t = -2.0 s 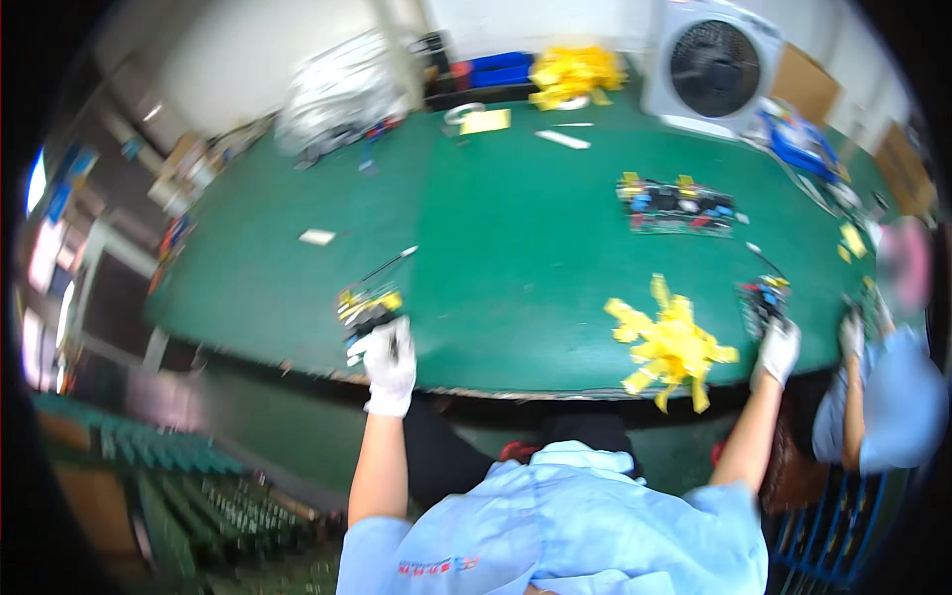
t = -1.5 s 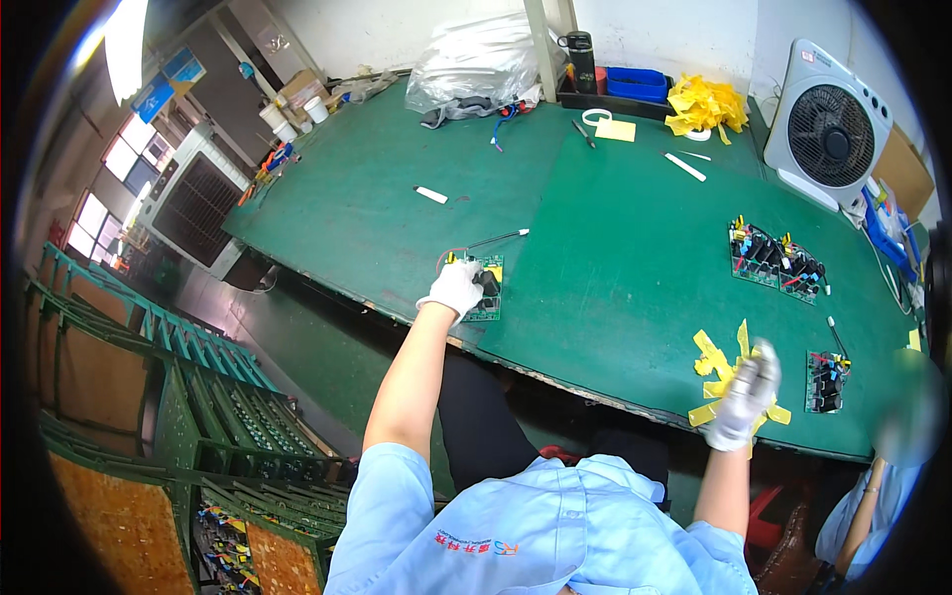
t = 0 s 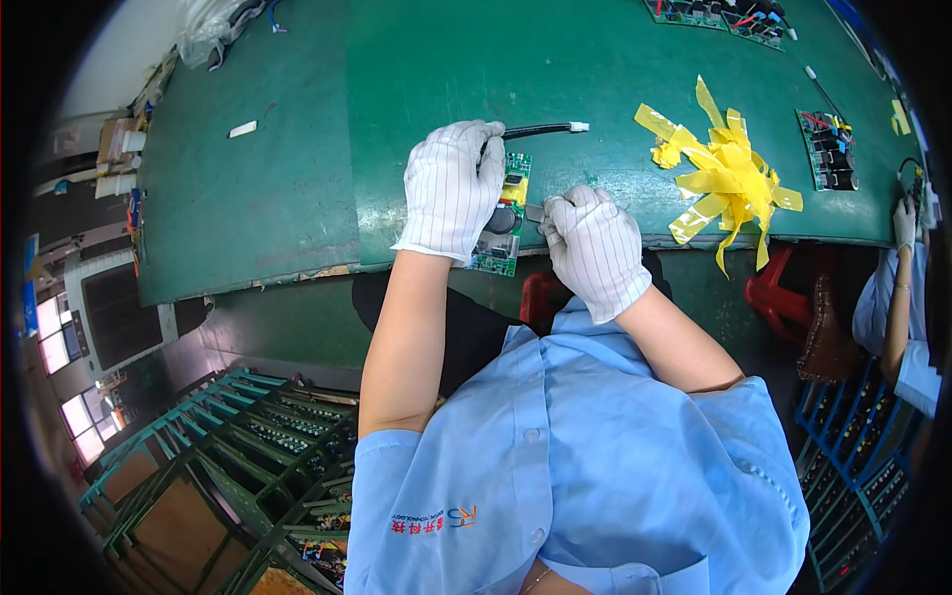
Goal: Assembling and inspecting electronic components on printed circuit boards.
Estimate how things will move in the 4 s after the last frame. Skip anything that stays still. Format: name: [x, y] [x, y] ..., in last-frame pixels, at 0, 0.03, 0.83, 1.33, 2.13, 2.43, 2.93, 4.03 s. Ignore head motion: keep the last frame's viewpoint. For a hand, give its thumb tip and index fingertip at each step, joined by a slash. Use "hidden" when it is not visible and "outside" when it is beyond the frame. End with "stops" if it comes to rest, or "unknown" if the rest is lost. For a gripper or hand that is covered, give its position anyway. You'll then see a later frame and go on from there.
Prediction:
small metal blade with white wrapped handle: [537, 216] [537, 216] [515, 188] hidden hidden hidden [551, 166] [543, 180]
strip of yellow tape: [513, 190] [513, 191] [507, 193] [499, 185] hidden hidden [512, 193] [500, 208]
left hand: [497, 146]/[494, 132] [497, 146]/[494, 132] [489, 143]/[494, 129] [513, 202]/[484, 196] [510, 208]/[500, 208] [512, 203]/[501, 207] [511, 208]/[498, 210] [509, 235]/[509, 229]
right hand: [554, 230]/[555, 217] [554, 229]/[555, 216] [547, 211]/[525, 187] [542, 204]/[522, 186] [540, 215]/[528, 200] [543, 219]/[531, 207] [562, 175]/[560, 156] [554, 189]/[552, 164]

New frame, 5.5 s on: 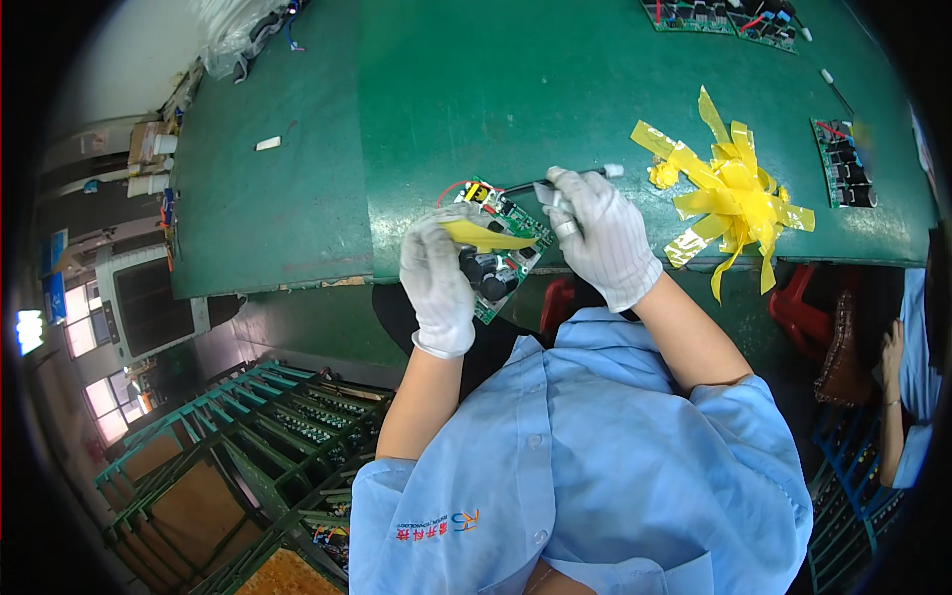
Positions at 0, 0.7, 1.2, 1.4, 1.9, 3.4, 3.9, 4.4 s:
green circuit board with black cable: [485, 250] [482, 253] [486, 257] [485, 258] [494, 248] [449, 242] stops
small metal blade with white wrapped handle: [546, 195] hidden hidden hidden hidden [459, 239] hidden hidden
strip of yellow tape: [486, 237] [665, 225] [761, 226] [757, 224] hidden hidden hidden hidden
small piece of yellow tape: hidden hidden hidden hidden hidden [450, 221] [438, 223] [549, 156]
left hand: [436, 231]/[446, 218] [491, 243]/[497, 224] [494, 234]/[505, 219] [493, 249]/[508, 239] [507, 293]/[498, 242] [382, 226]/[422, 207] [379, 231]/[421, 212] [379, 234]/[417, 206]
right hand: [554, 211]/[554, 176] [598, 215]/[599, 209] [776, 237]/[774, 211] [757, 249]/[771, 214] [701, 264]/[722, 217] [472, 246]/[468, 234] [468, 243]/[446, 220] [568, 185]/[557, 157]

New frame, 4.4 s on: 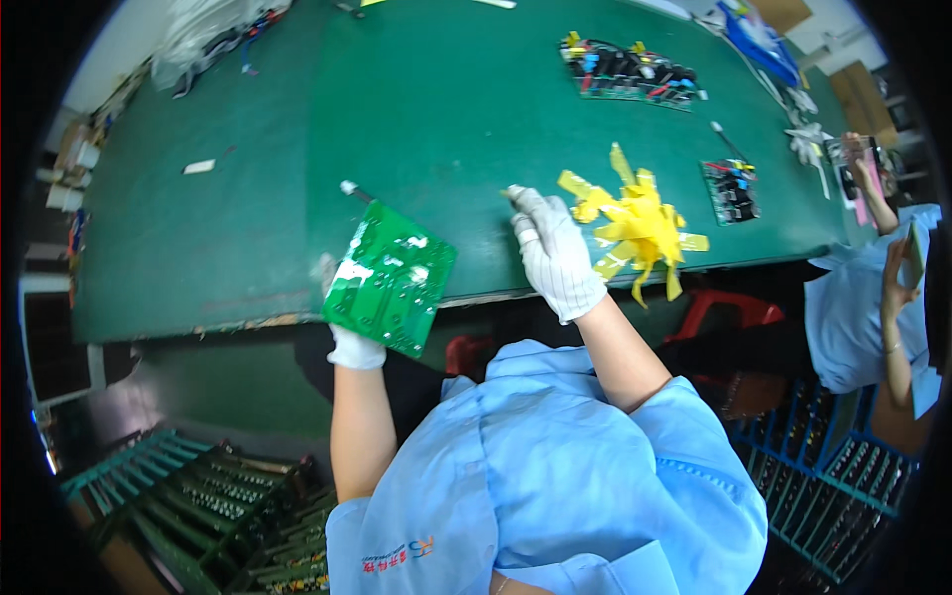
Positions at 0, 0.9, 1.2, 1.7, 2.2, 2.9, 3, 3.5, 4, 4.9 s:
green circuit board with black cable: [390, 280] [371, 264] [286, 200] [434, 211] [425, 205] [425, 205] [425, 205] [450, 185] [784, 145] [729, 118]
small metal blade with white wrapped handle: hidden [499, 226] [496, 225] [513, 241] [493, 225] hidden hidden hidden hidden hidden
left hand: [326, 262]/[366, 237] [304, 262]/[340, 238] [263, 214]/[265, 194] [451, 195]/[444, 191] [354, 208]/[342, 187] [388, 181]/[379, 172] [388, 184]/[380, 176] [340, 217]/[336, 209] [346, 230]/[334, 211] [361, 237]/[345, 221]
right hand: [519, 219]/[512, 194] [505, 241]/[508, 205] [501, 239]/[508, 202] [494, 254]/[516, 213] [492, 229]/[504, 200] [435, 202]/[444, 160] [424, 214]/[431, 170] [487, 201]/[490, 173] [792, 164]/[798, 172] [742, 120]/[749, 126]

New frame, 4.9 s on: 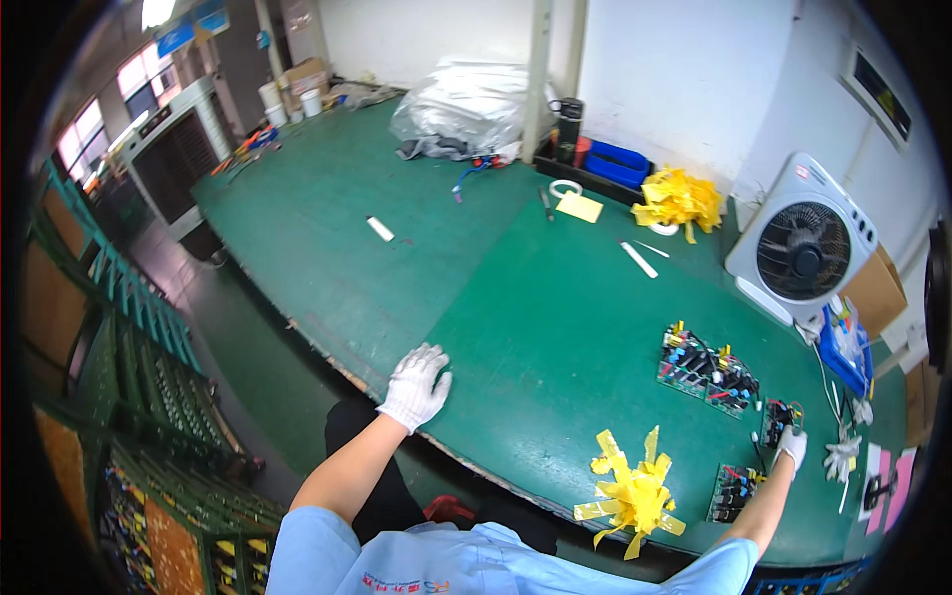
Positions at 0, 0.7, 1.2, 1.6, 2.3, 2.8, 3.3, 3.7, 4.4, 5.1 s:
left hand: [445, 376]/[443, 359] [473, 373]/[459, 342] [476, 368]/[472, 354] [476, 370]/[475, 356] [471, 367]/[468, 350] [468, 367]/[465, 348] [481, 375]/[466, 340] [483, 379]/[467, 340] [399, 296]/[385, 297] [394, 233]/[378, 247]
right hand: [791, 428]/[796, 434] [605, 384]/[614, 377] [511, 353]/[513, 335] [522, 360]/[532, 339] [514, 357]/[527, 337] [509, 357]/[522, 338] [511, 355]/[523, 336] [508, 356]/[518, 339] [513, 351]/[523, 332] [505, 352]/[520, 335]

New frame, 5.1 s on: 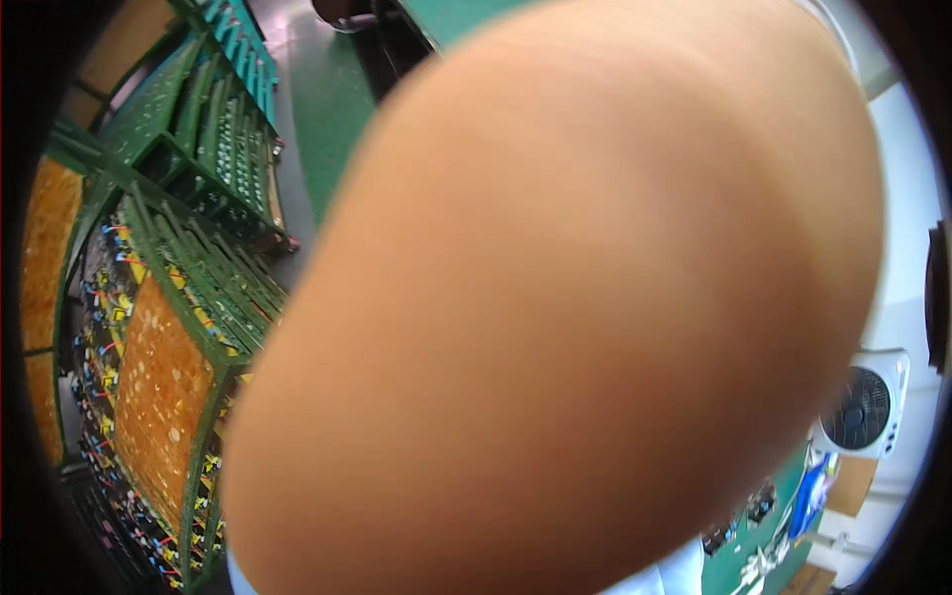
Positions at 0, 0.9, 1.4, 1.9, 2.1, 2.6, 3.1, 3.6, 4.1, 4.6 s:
left hand: [752, 170]/[713, 154] [620, 216]/[601, 189] [622, 234]/[617, 200] [601, 236]/[601, 210] [612, 236]/[612, 220] [602, 204]/[606, 174] [603, 220]/[598, 194] [605, 269]/[612, 230] [591, 265]/[597, 239] [570, 285]/[582, 257]
right hand: [674, 300]/[691, 293] [689, 301]/[704, 294] [674, 294]/[674, 302] [661, 290]/[682, 286] [662, 292]/[685, 288] [662, 283]/[683, 280] [665, 289]/[685, 287] [688, 282]/[709, 266] [671, 282]/[693, 260] [685, 280]/[702, 266]

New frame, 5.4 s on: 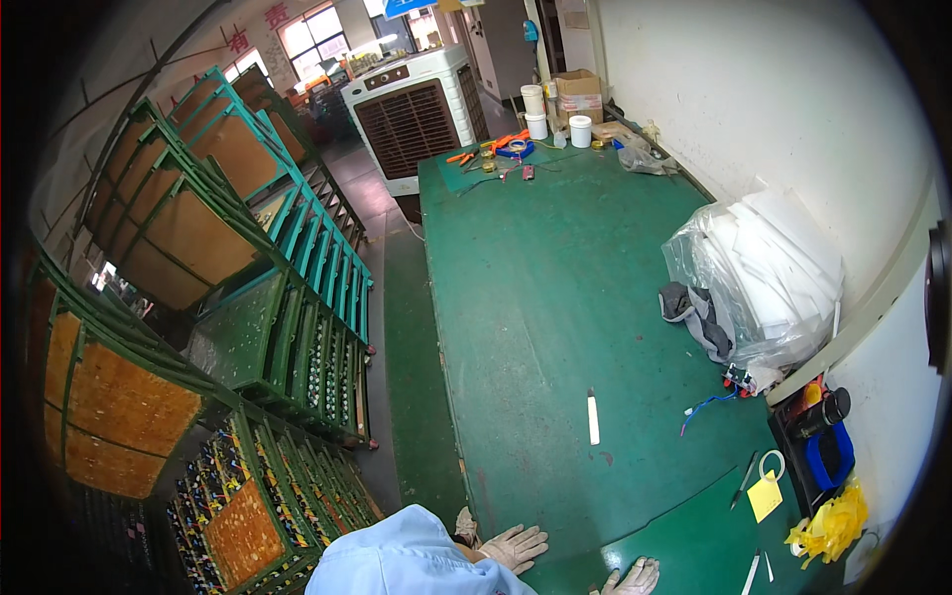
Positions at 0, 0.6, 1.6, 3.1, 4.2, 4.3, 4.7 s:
left hand: [532, 562]/[546, 544] [513, 556]/[526, 540] [519, 541]/[533, 521] [532, 530]/[541, 515] [567, 551]/[577, 532] stops
right hand: [615, 571]/[645, 559] [590, 575]/[619, 556] [604, 555]/[632, 543] [601, 564]/[620, 562] [577, 590]/[592, 587] stops

